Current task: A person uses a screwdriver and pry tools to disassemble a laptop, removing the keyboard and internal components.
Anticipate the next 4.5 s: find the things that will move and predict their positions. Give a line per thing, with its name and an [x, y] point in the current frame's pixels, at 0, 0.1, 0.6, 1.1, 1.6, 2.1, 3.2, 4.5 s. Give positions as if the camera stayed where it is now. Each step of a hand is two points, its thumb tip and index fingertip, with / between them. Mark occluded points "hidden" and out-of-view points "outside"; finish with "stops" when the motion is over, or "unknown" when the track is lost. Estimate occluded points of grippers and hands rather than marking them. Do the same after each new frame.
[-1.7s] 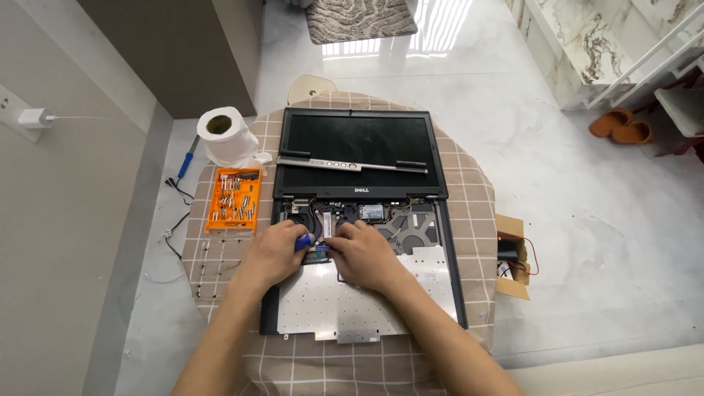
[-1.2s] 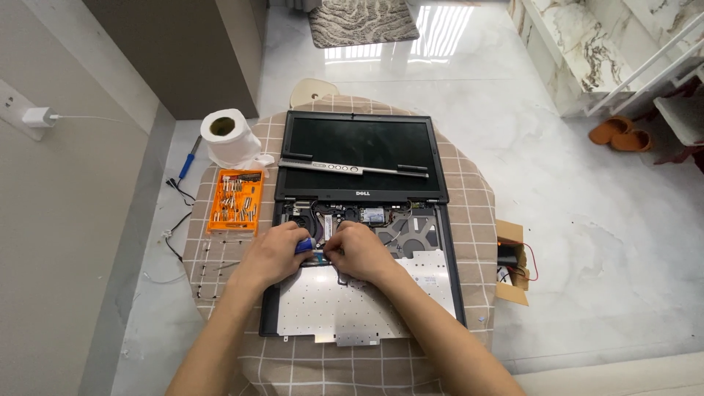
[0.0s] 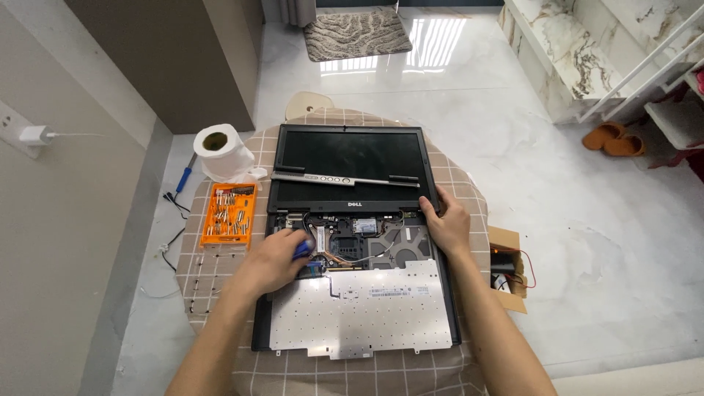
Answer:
blue-handled screwdriver: [301, 250] [328, 245] [416, 276] [395, 295] stops
left hand: [305, 263]/[308, 247] [329, 260]/[336, 238] [403, 282]/[415, 271] [386, 298]/[377, 269] [363, 298]/[356, 280] [299, 264]/[303, 263] [293, 270]/[306, 266] [297, 273]/[302, 269]
right hand: [421, 199]/[433, 186] [424, 199]/[436, 186] [425, 200]/[435, 187] [426, 202]/[437, 189] [425, 202]/[436, 188] [424, 200]/[435, 188] [424, 200]/[435, 188] [421, 217]/[429, 185]

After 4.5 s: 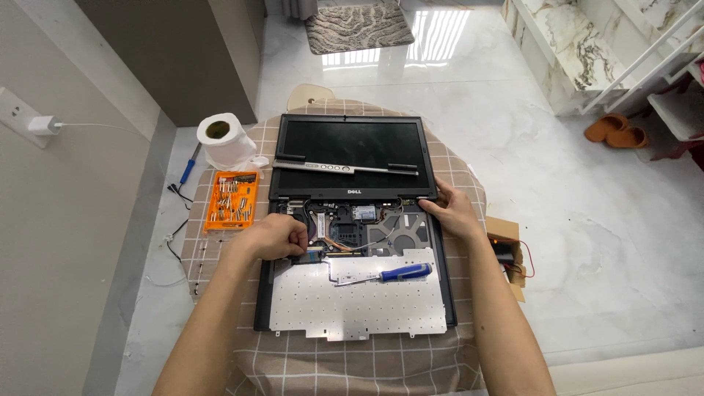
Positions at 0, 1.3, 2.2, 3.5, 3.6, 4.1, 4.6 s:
right hand: [419, 203]/[427, 173] [335, 254]/[327, 246] [321, 257]/[317, 256] [326, 252]/[322, 250] [325, 252]/[322, 250] [321, 249]/[319, 248] [327, 252]/[320, 249]

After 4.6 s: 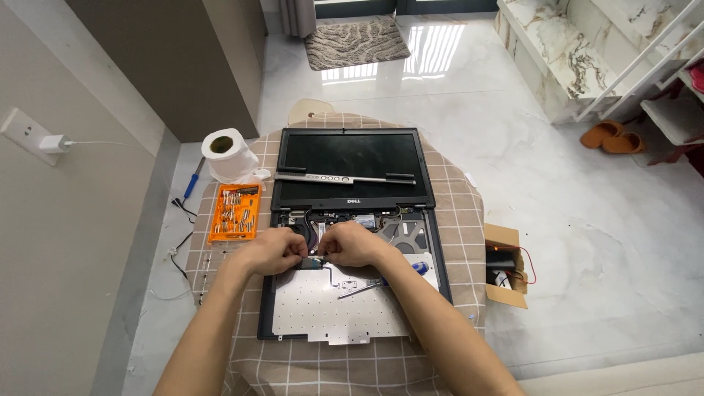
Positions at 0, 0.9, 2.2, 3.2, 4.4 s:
left hand: [297, 262]/[300, 260] [299, 257]/[302, 258] [305, 248]/[305, 251] [309, 248]/[314, 240] [307, 269]/[308, 265]

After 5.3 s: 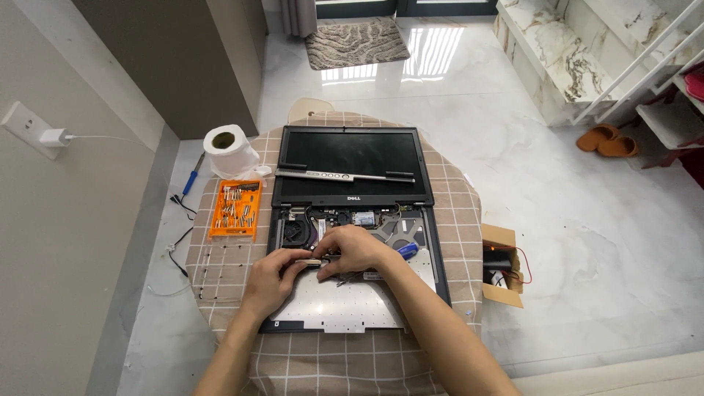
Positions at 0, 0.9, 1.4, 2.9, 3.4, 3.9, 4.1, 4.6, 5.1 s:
blue-handled screwdriver: [403, 254] [404, 261] [402, 327] hidden hidden [365, 174] [429, 152] [446, 201] [448, 204]
black laptop keyboard with silver back: [352, 291] [354, 293] [353, 293] [348, 148] [336, 156] [340, 149] stops
left hand: [303, 261]/[310, 253] [311, 279]/[315, 273] [309, 283]/[314, 282] [299, 269]/[300, 266] [298, 268]/[299, 267] [297, 268]/[298, 267] [281, 257]/[286, 251] [280, 213]/[279, 191] [279, 210]/[277, 195]
right hand: [320, 280]/[316, 260] [402, 267]/[397, 265] [375, 334]/[369, 309] [374, 116]/[366, 115] [353, 135]/[350, 135] [357, 186]/[347, 165] [417, 160]/[427, 157] [424, 214]/[427, 206] [424, 212]/[427, 204]

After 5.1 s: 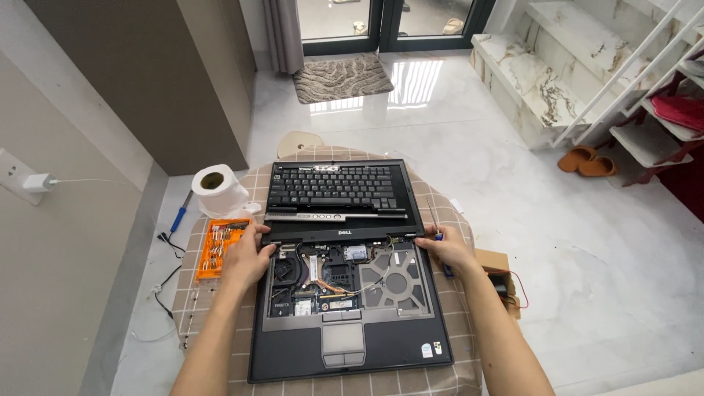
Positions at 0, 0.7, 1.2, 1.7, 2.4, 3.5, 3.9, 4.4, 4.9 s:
blue-handled screwdriver: [440, 239] [385, 243] [386, 246] [388, 248] [407, 243] [382, 245] [380, 289] [352, 276] [360, 282]
left hand: [270, 248]/[269, 233] [278, 251]/[262, 228] [279, 251]/[262, 227] [277, 251]/[263, 228] [276, 252]/[262, 229] [275, 251]/[264, 227] [384, 308]/[378, 258] [349, 290]/[350, 265] [358, 298]/[356, 274]
right hand: [416, 245]/[419, 236] [384, 255]/[377, 245] [377, 260]/[369, 251] [384, 256]/[377, 244] [387, 247]/[383, 245] [385, 254]/[385, 246] [392, 250]/[373, 265] [384, 245]/[385, 244] [381, 246]/[388, 246]

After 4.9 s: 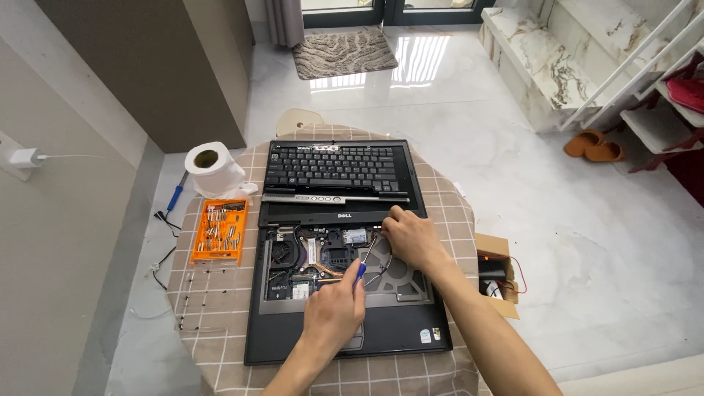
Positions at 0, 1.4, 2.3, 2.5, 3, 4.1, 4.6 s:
blue-handled screwdriver: [362, 268] [375, 270] [373, 268] [377, 269] [379, 272] [339, 273] [341, 273]
left hand: [360, 284]/[358, 260] [373, 277]/[382, 272] [373, 274]/[379, 272] [378, 276]/[384, 273] [381, 277]/[384, 277] [338, 282]/[348, 277] [341, 283]/[351, 276]
right hand: [384, 231]/[391, 231] [380, 227]/[382, 228] [380, 226]/[381, 228] [381, 227]/[382, 229] [386, 232]/[386, 234] [374, 236]/[374, 227] [374, 243]/[373, 242]

